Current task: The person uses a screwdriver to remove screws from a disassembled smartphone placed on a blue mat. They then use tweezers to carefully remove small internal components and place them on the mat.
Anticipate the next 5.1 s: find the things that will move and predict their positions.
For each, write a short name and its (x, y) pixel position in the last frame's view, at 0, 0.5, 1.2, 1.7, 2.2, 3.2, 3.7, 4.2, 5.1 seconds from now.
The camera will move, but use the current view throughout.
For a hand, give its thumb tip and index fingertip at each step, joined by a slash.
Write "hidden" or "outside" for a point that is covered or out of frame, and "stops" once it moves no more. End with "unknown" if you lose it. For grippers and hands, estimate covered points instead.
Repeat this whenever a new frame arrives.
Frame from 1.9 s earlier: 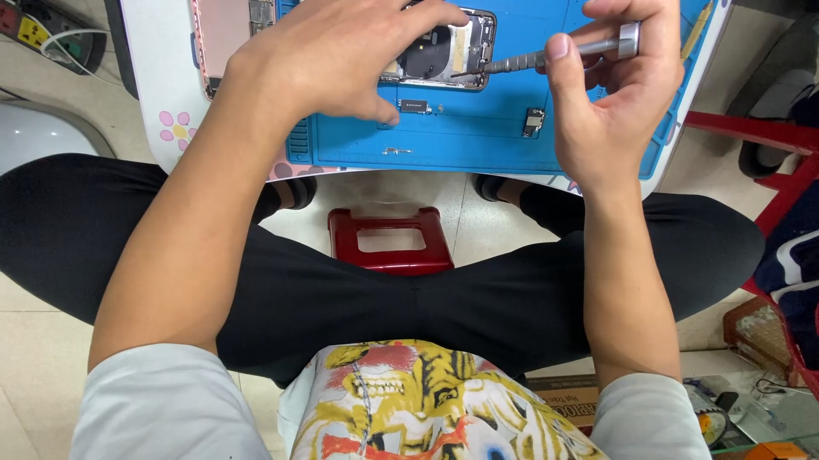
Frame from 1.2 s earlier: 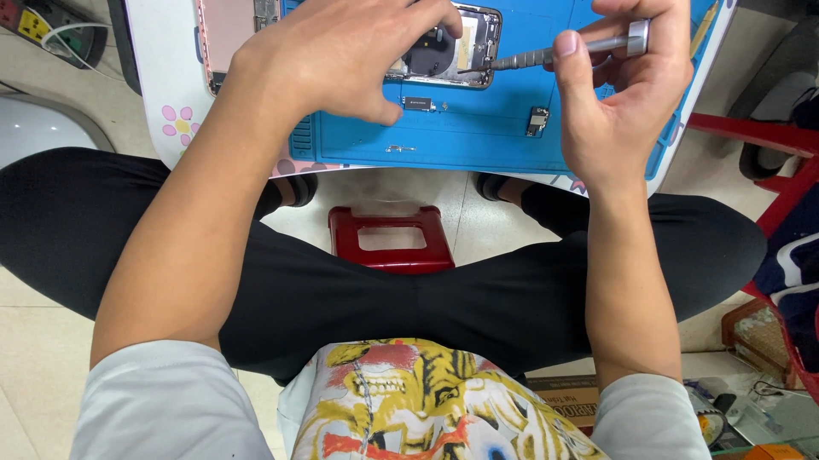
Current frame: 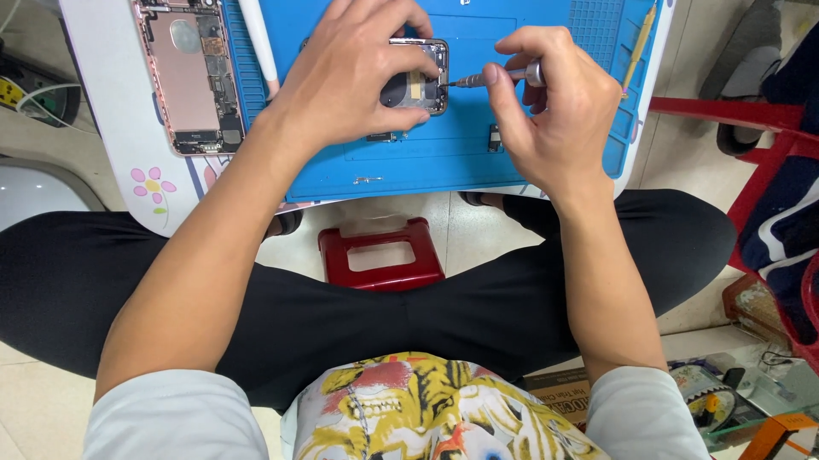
silver precision screwdriver: (489, 78) (488, 78) (472, 86) (482, 80) (478, 85) (442, 124) (410, 139) (409, 136) (439, 125)
left hand: (430, 111)/(432, 75) (427, 107)/(427, 76) (429, 103)/(425, 78) (423, 112)/(425, 65) (424, 110)/(428, 65) (376, 138)/(416, 50) (365, 141)/(407, 64) (367, 147)/(410, 67) (363, 153)/(414, 67)
right hand: (494, 61)/(505, 54) (493, 60)/(502, 53) (466, 63)/(477, 60) (498, 50)/(492, 46) (475, 68)/(492, 57) (453, 102)/(459, 95) (416, 120)/(423, 115) (416, 116)/(422, 111) (447, 100)/(456, 93)

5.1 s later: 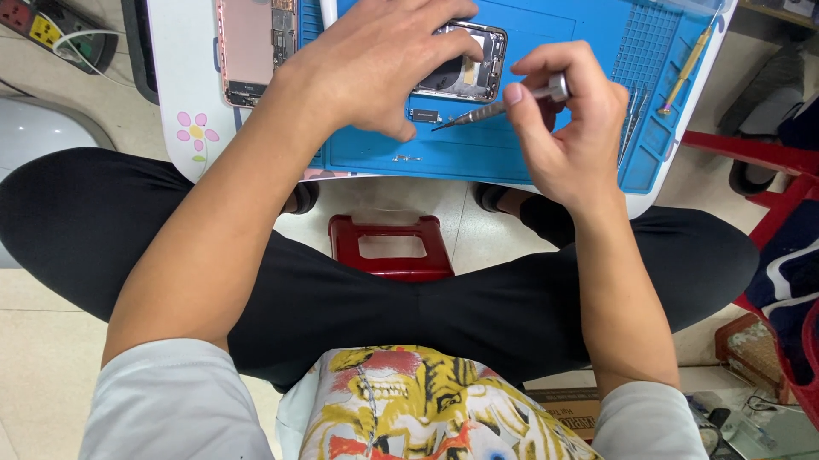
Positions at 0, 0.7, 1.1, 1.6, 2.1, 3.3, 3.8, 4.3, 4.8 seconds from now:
silver precision screwdriver: (499, 107) (553, 86) (558, 83) (558, 82) (566, 80) (561, 81) (563, 82) (569, 80) (572, 78)
right hand: (512, 82)/(521, 77) (572, 58)/(583, 47) (578, 53)/(590, 45) (581, 51)/(591, 42) (586, 51)/(598, 42) (578, 52)/(594, 42) (580, 52)/(593, 40) (587, 51)/(600, 39) (590, 50)/(605, 39)

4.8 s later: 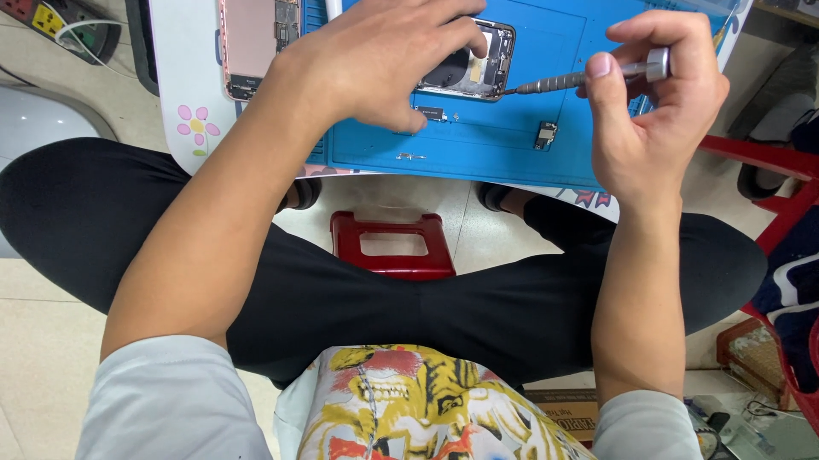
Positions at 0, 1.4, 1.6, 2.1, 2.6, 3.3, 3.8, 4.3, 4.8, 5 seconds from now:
silver precision screwdriver: (581, 78) (580, 79) (578, 79) (580, 80) (580, 81) (593, 64) (577, 46) (567, 47) (558, 51) (554, 48)
left hand: (415, 124)/(474, 45) (399, 127)/(473, 41) (398, 127)/(473, 41) (416, 130)/(482, 31) (415, 130)/(480, 34) (471, 105)/(499, 35) (473, 98)/(491, 54) (475, 95)/(492, 51) stops
right hand: (601, 49)/(617, 38) (600, 49)/(616, 38) (597, 52)/(613, 40) (599, 50)/(613, 40) (595, 52)/(613, 41) (613, 40)/(624, 34) (585, 27)/(587, 47) (573, 29)/(580, 49) (561, 9)/(563, 22) (565, 34)/(554, 14)

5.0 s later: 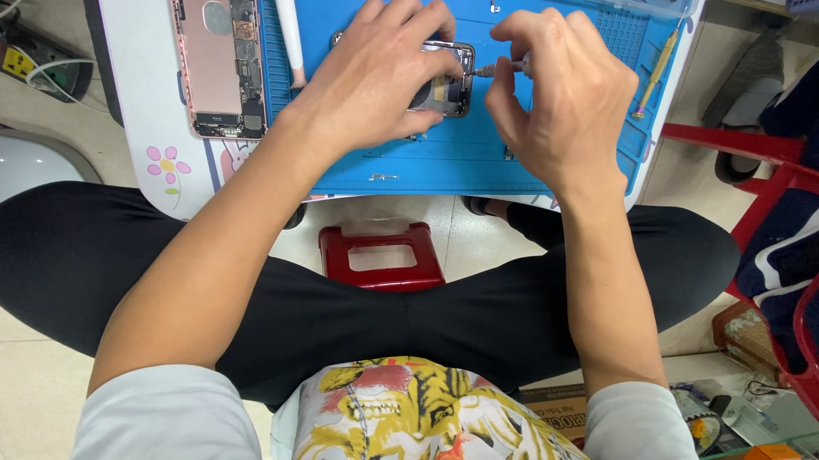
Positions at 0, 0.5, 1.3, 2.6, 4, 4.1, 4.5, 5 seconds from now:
silver precision screwdriver: (507, 68) (511, 65) (549, 128) (529, 137) (505, 139) stops
left hand: (440, 109)/(451, 71) (441, 109)/(453, 69) (446, 137)/(457, 73) (448, 152)/(451, 70) (443, 138)/(451, 70) (443, 142)/(452, 71) (444, 146)/(449, 69) (441, 153)/(453, 70)
right hand: (516, 54)/(502, 37) (534, 55)/(527, 26) (586, 103)/(585, 84) (560, 115)/(557, 98) (530, 115)/(526, 103) stops

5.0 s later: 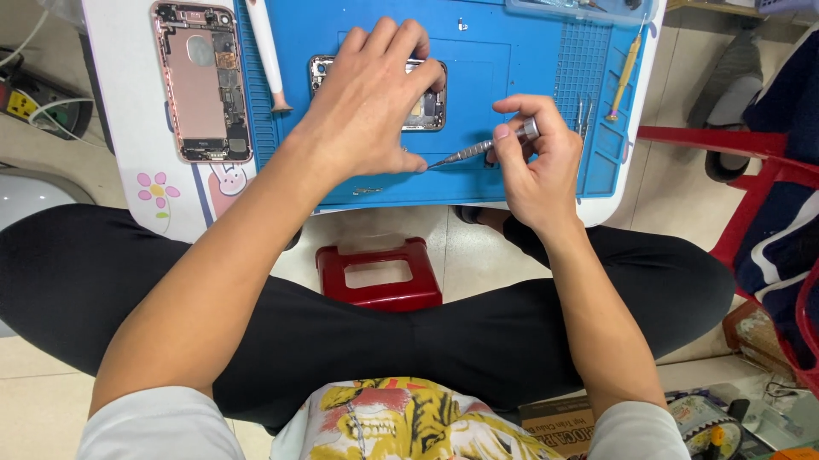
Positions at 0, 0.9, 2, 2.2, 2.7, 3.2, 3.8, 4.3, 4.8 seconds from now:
silver precision screwdriver: (482, 147) (488, 146) outside outside outside outside outside outside hidden
curved metal tweezers: (582, 125) (582, 125) (582, 125) (582, 125) (582, 125) (592, 132) (501, 134) (485, 134) (482, 138)
left hand: (422, 165)/(426, 86) (415, 164)/(429, 83) (434, 138)/(426, 96) (434, 135)/(427, 96) (433, 135)/(425, 96) (425, 131)/(427, 97) (423, 130)/(427, 96) (435, 132)/(430, 92) (435, 133)/(429, 93)
right hand: (502, 123)/(497, 109) (508, 122)/(505, 106) outside outside outside (579, 135)/(591, 140) (480, 130)/(478, 129) (469, 127)/(474, 122) (468, 128)/(467, 127)

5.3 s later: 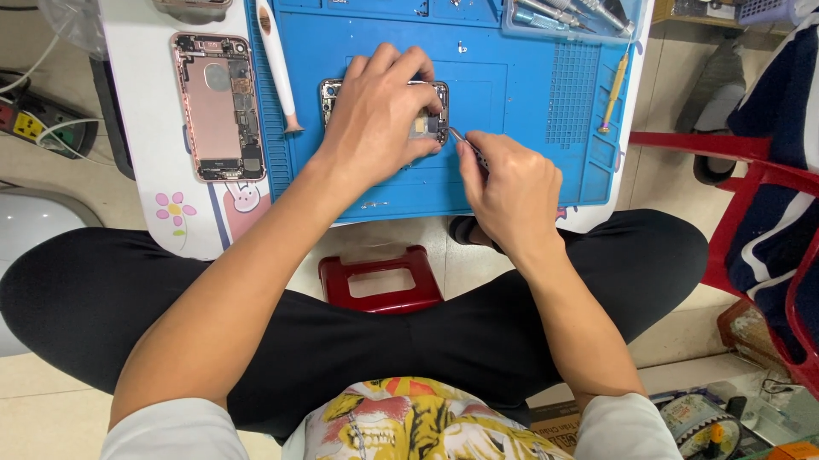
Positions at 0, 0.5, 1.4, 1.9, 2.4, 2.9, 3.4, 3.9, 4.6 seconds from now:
curved metal tweezers: (477, 153) (488, 151) (493, 144) (480, 150) (483, 147) (490, 142) (485, 144) (480, 145) (486, 142)
left hand: (440, 148)/(434, 114) (441, 149)/(434, 115) (433, 135)/(433, 115) (432, 133)/(426, 120) (433, 125)/(426, 123) (427, 119)/(422, 126) (429, 129)/(423, 124) (428, 126)/(423, 122) (434, 122)/(431, 116)

